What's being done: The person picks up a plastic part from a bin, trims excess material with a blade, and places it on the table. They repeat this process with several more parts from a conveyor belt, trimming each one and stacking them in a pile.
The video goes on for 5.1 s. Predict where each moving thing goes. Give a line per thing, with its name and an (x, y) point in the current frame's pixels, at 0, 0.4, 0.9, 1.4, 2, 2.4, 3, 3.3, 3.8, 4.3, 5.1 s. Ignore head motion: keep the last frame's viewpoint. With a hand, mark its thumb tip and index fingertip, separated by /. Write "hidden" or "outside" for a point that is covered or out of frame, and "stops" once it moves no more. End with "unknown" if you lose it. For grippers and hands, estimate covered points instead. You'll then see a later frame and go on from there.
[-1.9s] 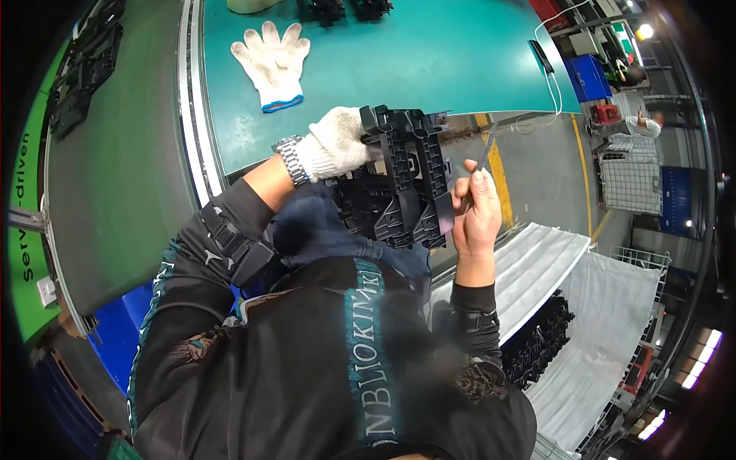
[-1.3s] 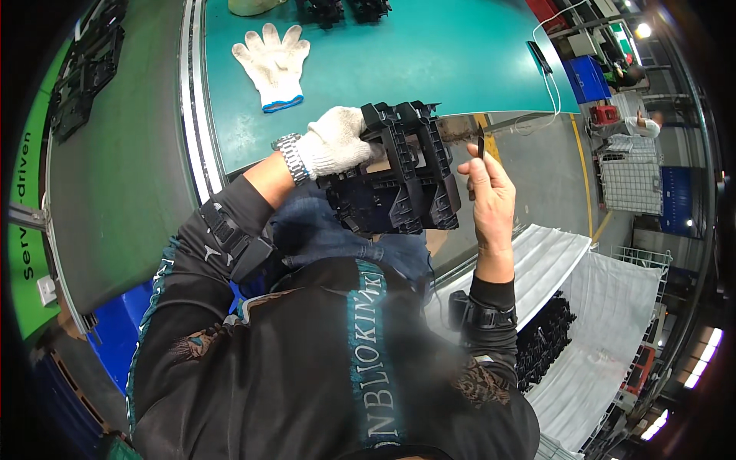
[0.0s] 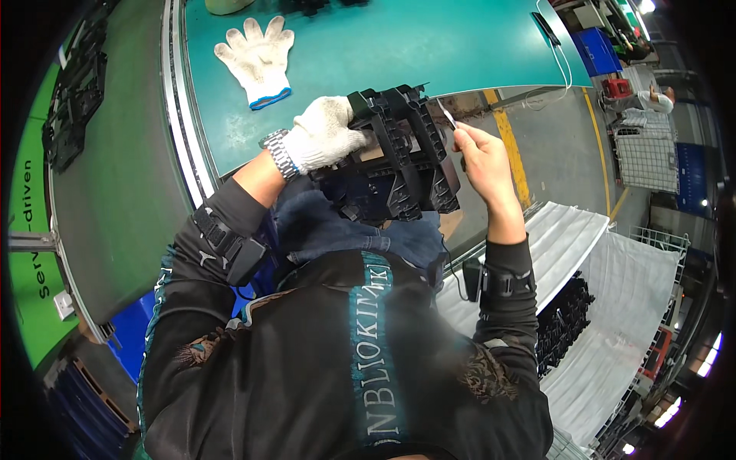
black plastic molded part: (393, 155) (392, 156) (395, 155) (396, 153) (390, 161) (385, 164) (400, 123) (367, 68) (345, 50) (342, 51) (339, 55)
slim metal utility knife: (452, 122) (451, 120) (457, 117) (443, 118) (460, 130) (453, 120) (476, 154) (462, 160) (410, 132) (401, 99) (393, 98)
left hand: (371, 136)/(377, 124) (376, 138)/(379, 121) (379, 140)/(380, 120) (378, 143)/(378, 118) (371, 142)/(377, 126) (370, 148)/(379, 130) (363, 115)/(357, 107) (338, 68)/(357, 67) (327, 64)/(348, 64) (317, 59)/(342, 57) (315, 60)/(341, 56)
right hand: (454, 131)/(446, 124) (455, 131)/(447, 123) (453, 126)/(446, 118) (450, 132)/(438, 121) (465, 138)/(457, 134) (466, 128)/(459, 124) (477, 148)/(468, 148) (465, 158)/(452, 155) (423, 149)/(420, 136) (415, 112)/(412, 99) (403, 112)/(396, 104)

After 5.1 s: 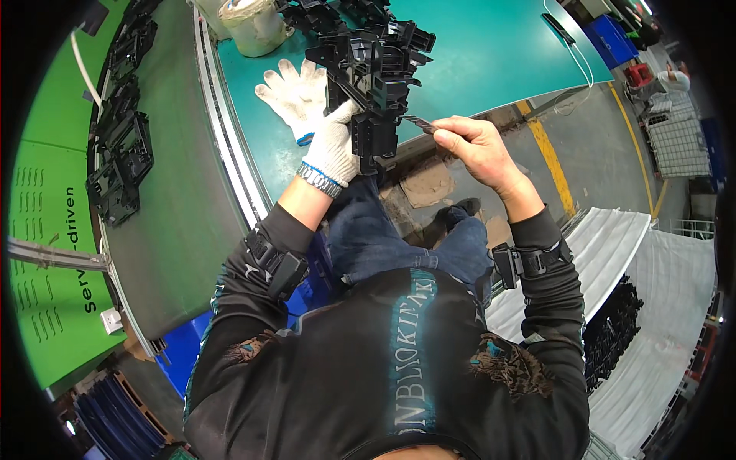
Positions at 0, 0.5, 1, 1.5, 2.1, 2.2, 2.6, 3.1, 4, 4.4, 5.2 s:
black plastic molded part: (371, 90) (367, 86) (366, 85) (368, 88) (363, 85) (364, 85) (363, 86) (349, 80) stops
slim metal utility knife: (425, 125) (420, 136) (419, 121) (418, 127) (424, 126) (425, 124) (426, 120) (421, 113) stops
left hand: (351, 97)/(373, 91) (349, 96)/(368, 91) (347, 96)/(369, 90) (343, 96)/(367, 90) (339, 97)/(366, 89) (338, 98)/(365, 89) (335, 99)/(364, 88) (327, 96)/(358, 83) (326, 98)/(359, 83) (324, 99)/(361, 84) (319, 100)/(360, 82)
right hand: (436, 138)/(429, 131) (432, 147)/(425, 142) (431, 133)/(426, 127) (433, 138)/(428, 135) (437, 133)/(434, 126) (438, 130)/(435, 123) (441, 126)/(440, 118) (437, 122)/(431, 118) (435, 122)/(434, 113) stops

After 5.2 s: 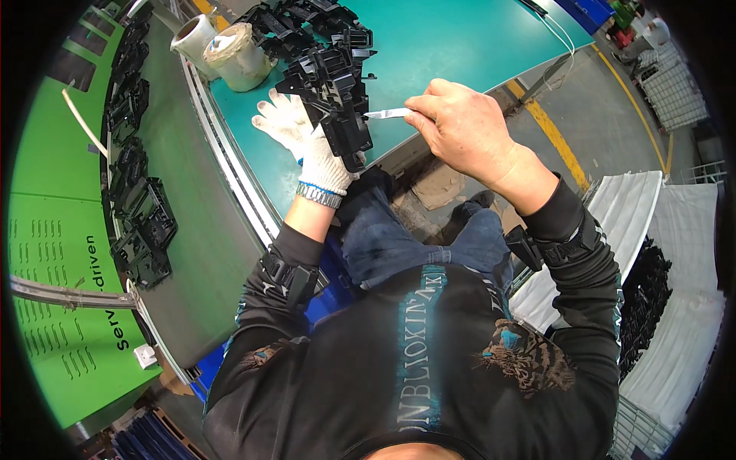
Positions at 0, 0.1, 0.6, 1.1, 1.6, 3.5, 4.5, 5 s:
black plastic molded part: (335, 95) (335, 96) (341, 96) (343, 96) (340, 97) (346, 98) (383, 129) (415, 154)
slim metal utility knife: (396, 113) (395, 113) (401, 114) (391, 96) (438, 94) (433, 95) (456, 117) (457, 129)
left hand: (307, 121)/(343, 97) (307, 121)/(343, 97) (306, 120)/(340, 94) (331, 119)/(336, 90) (313, 116)/(343, 94) (341, 118)/(356, 102) (339, 119)/(348, 101) (371, 136)/(380, 115)
right hand: (413, 115)/(415, 107) (413, 114)/(415, 107) (416, 114)/(417, 106) (409, 97)/(406, 85) (416, 114)/(423, 101) (428, 105)/(412, 112) (448, 134)/(435, 130) (451, 143)/(441, 144)

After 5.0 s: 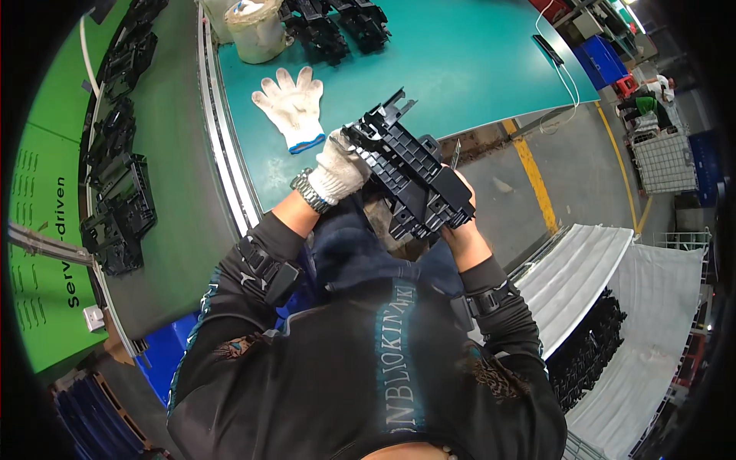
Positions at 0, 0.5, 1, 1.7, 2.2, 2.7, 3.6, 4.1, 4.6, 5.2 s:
black plastic molded part: (408, 170) (409, 169) (381, 225) (361, 152) (443, 74) outside outside outside outside outside
slim metal utility knife: (455, 156) (455, 155) (424, 114) (327, 105) stops
left hand: (372, 143)/(384, 123) (373, 140)/(382, 125) (406, 198)/(396, 182) (394, 145)/(379, 146) (424, 80)/(412, 74) outside (338, 15)/(331, 14) outside (337, 10)/outside (355, 55)/(357, 41)
right hand: (444, 167)/(435, 165) (443, 168)/(433, 164) (436, 119)/(434, 112) (468, 129)/(462, 111) (484, 107)/(487, 88) (419, 13)/(409, 15) (390, 9)/(387, 11) (392, 6)/(384, 7) (387, 6)/(381, 8) (401, 10)/(395, 13)

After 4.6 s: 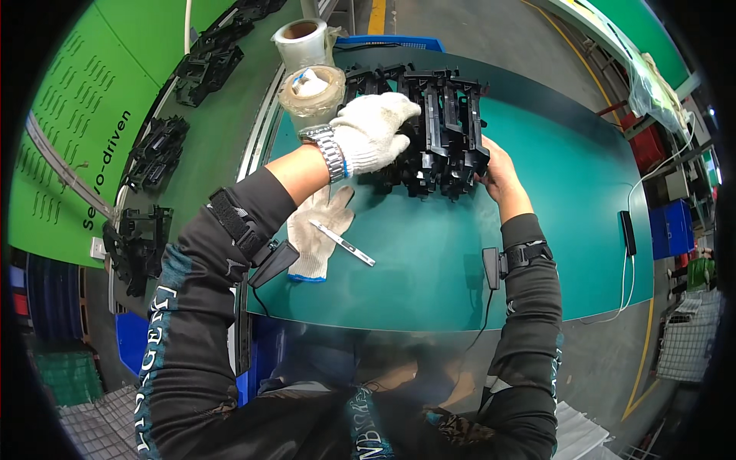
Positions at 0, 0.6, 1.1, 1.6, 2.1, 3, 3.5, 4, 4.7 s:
black plastic molded part: (445, 132) (439, 131) (426, 174) stops
slim metal utility knife: (344, 243) (344, 243) (344, 243) (344, 243) (344, 243) (433, 300) (417, 414) (445, 413) (468, 410)
black plastic molded part: (137, 246) (137, 246) (137, 246) (154, 247) (151, 252) (356, 338) (375, 382) (376, 393) (396, 378)
left hand: (404, 136)/(412, 114) (384, 226)/(394, 209) (135, 280)/(131, 266) (129, 240)/(131, 224) (141, 236)/(137, 224) (344, 334)/(355, 318) (374, 361)/(388, 349) (374, 372)/(391, 361) (386, 370)/(394, 350)
right hand: (476, 138)/(472, 133) (491, 146)/(486, 143) (493, 259)/(495, 250) (466, 339)/(469, 330) (433, 385)/(434, 380) (416, 303)/(423, 293) (398, 413)/(406, 397) (427, 410)/(434, 394) (457, 408)/(459, 393)

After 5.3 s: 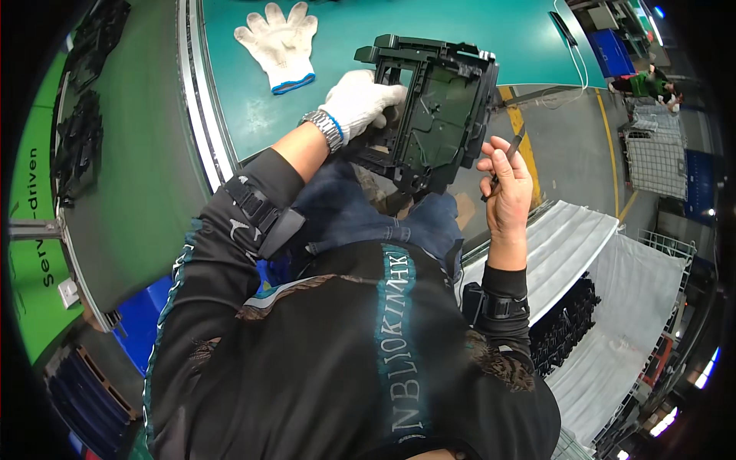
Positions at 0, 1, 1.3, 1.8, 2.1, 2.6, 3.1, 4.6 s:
slim metal utility knife: (511, 152) (500, 153) (507, 155) (506, 162) (508, 158) (497, 100) (322, 42) outside
black plastic molded part: (428, 113) (429, 106) (413, 112) (333, 69) (335, 71) (356, 81) (388, 144) (499, 5)
left hand: (404, 94)/(391, 101) (400, 82)/(393, 90) (397, 85)/(402, 86) (385, 58)/(412, 71) (384, 59)/(411, 72) (394, 67)/(414, 78) (356, 106)/(373, 110) outside
right hand: (500, 151)/(494, 139) (486, 155)/(482, 144) (491, 155)/(485, 145) (486, 162)/(482, 150) (487, 158)/(483, 146) (497, 107)/(494, 97) (365, 47)/(363, 39) (517, 22)/(505, 14)

